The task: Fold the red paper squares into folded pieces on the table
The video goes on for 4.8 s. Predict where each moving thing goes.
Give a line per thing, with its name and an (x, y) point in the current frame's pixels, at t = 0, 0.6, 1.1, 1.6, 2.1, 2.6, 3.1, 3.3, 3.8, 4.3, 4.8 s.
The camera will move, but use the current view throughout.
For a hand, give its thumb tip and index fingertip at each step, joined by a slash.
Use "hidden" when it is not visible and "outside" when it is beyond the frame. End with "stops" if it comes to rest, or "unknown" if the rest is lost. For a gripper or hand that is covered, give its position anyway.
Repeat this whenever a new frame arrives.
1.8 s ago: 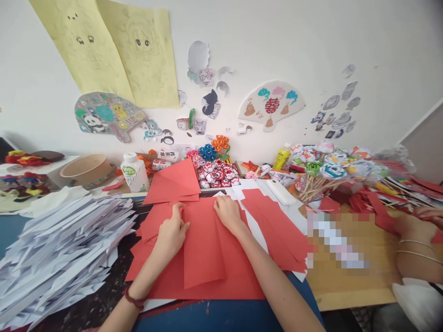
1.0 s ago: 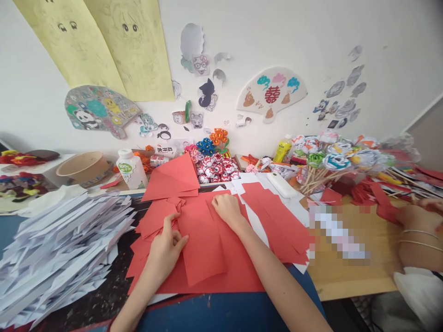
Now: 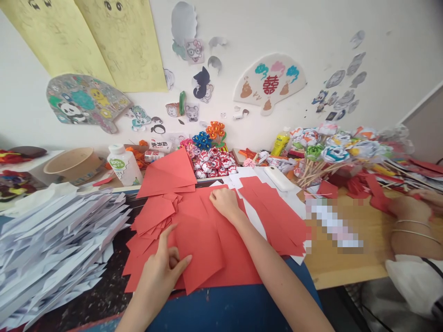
red paper piece being folded: (197, 244) (195, 251) (201, 270) (194, 197) (189, 193) (202, 189) (197, 198) (195, 198) stops
left hand: (188, 250)/(178, 226) (183, 260)/(177, 235) (187, 287)/(189, 264) (182, 221)/(186, 215) (181, 183)/(182, 181) (179, 200)/(199, 181) (193, 193)/(191, 182) (191, 193)/(191, 187) (189, 193)/(191, 189) stops
right hand: (214, 194)/(217, 199) (215, 194)/(216, 199) (214, 191)/(215, 201) (211, 182)/(204, 184) (202, 197)/(197, 188) (218, 174)/(206, 178) (206, 188)/(202, 188) (206, 188)/(203, 188) (206, 190)/(207, 198) (207, 187)/(211, 198) (207, 187)/(211, 198)

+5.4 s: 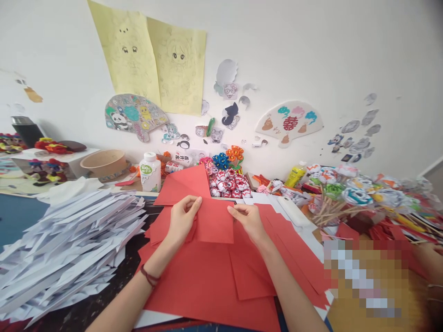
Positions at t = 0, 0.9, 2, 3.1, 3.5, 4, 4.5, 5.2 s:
red paper piece being folded: (215, 220) (217, 222) (222, 219) (226, 209) (222, 232) (224, 249) (228, 234) (218, 253)
left hand: (202, 200)/(203, 206) (206, 204)/(198, 217) (208, 207)/(196, 218) (209, 210)/(206, 216) (207, 211)/(204, 220) (217, 224)/(216, 232) (207, 220)/(205, 227) (217, 224)/(214, 231)
right hand: (229, 208)/(233, 220) (229, 209)/(234, 220) (235, 206)/(240, 216) (243, 201)/(243, 212) (232, 213)/(228, 214) (221, 221)/(221, 226) (232, 212)/(231, 215) (223, 227)/(221, 232)

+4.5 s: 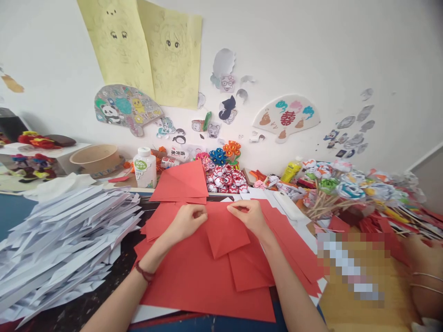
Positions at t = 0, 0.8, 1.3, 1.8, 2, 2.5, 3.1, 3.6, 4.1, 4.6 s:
red paper piece being folded: (226, 229) (215, 248) (206, 232) (208, 230) (205, 220) (210, 228) (217, 227) (221, 220) (219, 222) (216, 236)
left hand: (204, 216)/(202, 223) (214, 219)/(211, 227) (206, 210)/(201, 218) (205, 207)/(200, 214) (197, 198)/(196, 204) (205, 204)/(204, 211) (210, 206)/(207, 214) (202, 198)/(206, 201) (202, 198)/(199, 192) (204, 205)/(211, 196)
right hand: (230, 207)/(228, 210) (220, 223)/(218, 227) (229, 221)/(228, 226) (235, 218)/(235, 224) (234, 208)/(232, 214) (230, 220)/(215, 219) (221, 217)/(215, 204) (226, 207)/(223, 210) (223, 211)/(227, 218) (223, 217)/(229, 225)

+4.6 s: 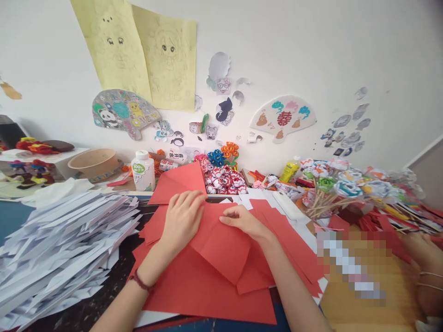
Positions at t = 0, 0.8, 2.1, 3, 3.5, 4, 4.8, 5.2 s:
red paper piece being folded: (215, 238) (204, 245) (209, 229) (210, 229) (208, 228) (208, 215) (211, 217) (215, 215)
red paper square: hidden (232, 246) (239, 227) (238, 225) (238, 225) (235, 231) stops
left hand: (202, 207)/(208, 197) (214, 220)/(215, 225) (204, 213)/(196, 220) (208, 225)/(192, 241) (201, 236)/(185, 249) (199, 213)/(186, 224) (200, 207)/(200, 205) (206, 204)/(207, 206)
right hand: (221, 218)/(228, 226) (220, 222)/(219, 229) (228, 209)/(230, 211) (226, 210)/(229, 221) (226, 212)/(228, 221) (225, 202)/(217, 210) (215, 215)/(218, 218) (216, 212)/(217, 216)

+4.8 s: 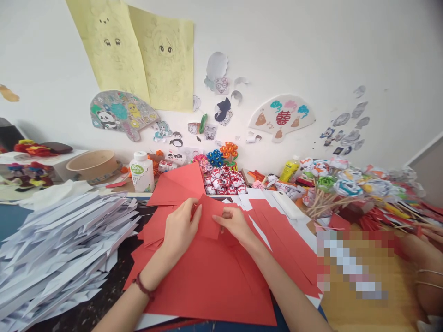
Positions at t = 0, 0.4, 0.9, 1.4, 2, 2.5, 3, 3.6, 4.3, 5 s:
red paper piece being folded: (210, 218) (213, 216) (215, 222) (211, 207) (209, 215) (220, 206) (211, 219) (209, 219) (210, 221) (209, 229)
left hand: (199, 208)/(198, 206) (204, 205)/(206, 207) (213, 214)/(210, 209) (205, 207)/(203, 200) (193, 214)/(201, 202) (208, 220)/(220, 204) (207, 211)/(209, 213) (207, 211)/(207, 215) (208, 213)/(207, 217) (208, 211)/(200, 219)
right hand: (214, 216)/(217, 219) (215, 213)/(216, 217) (213, 220)/(215, 223) (222, 208)/(222, 211) (214, 212)/(219, 224) (220, 209)/(215, 219) (214, 215)/(219, 228) (215, 213)/(218, 225) (216, 213)/(219, 226) (215, 221)/(220, 234)

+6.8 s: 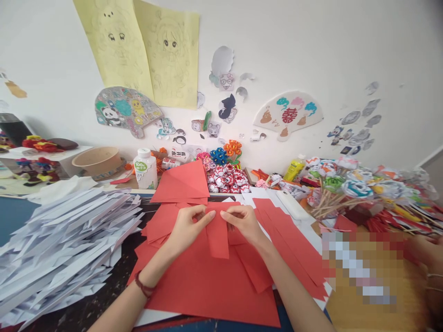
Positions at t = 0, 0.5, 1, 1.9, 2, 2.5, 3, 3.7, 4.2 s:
red paper piece being folded: (217, 234) (219, 234) (219, 234) (222, 233) (223, 233) (224, 232) (223, 230) (225, 227) (227, 221)
left hand: (214, 211)/(198, 224) (214, 213)/(198, 224) (215, 213)/(199, 224) (213, 210)/(206, 223) (213, 209)/(209, 222) (217, 212)/(208, 224) (217, 214)/(205, 227) (222, 217)/(206, 231) (224, 219)/(209, 232)
right hand: (222, 213)/(225, 224) (222, 212)/(227, 225) (223, 212)/(225, 224) (224, 210)/(228, 221) (224, 211)/(228, 222) (224, 209)/(229, 221) (225, 208)/(230, 220) (231, 205)/(230, 215) (234, 202)/(234, 214)

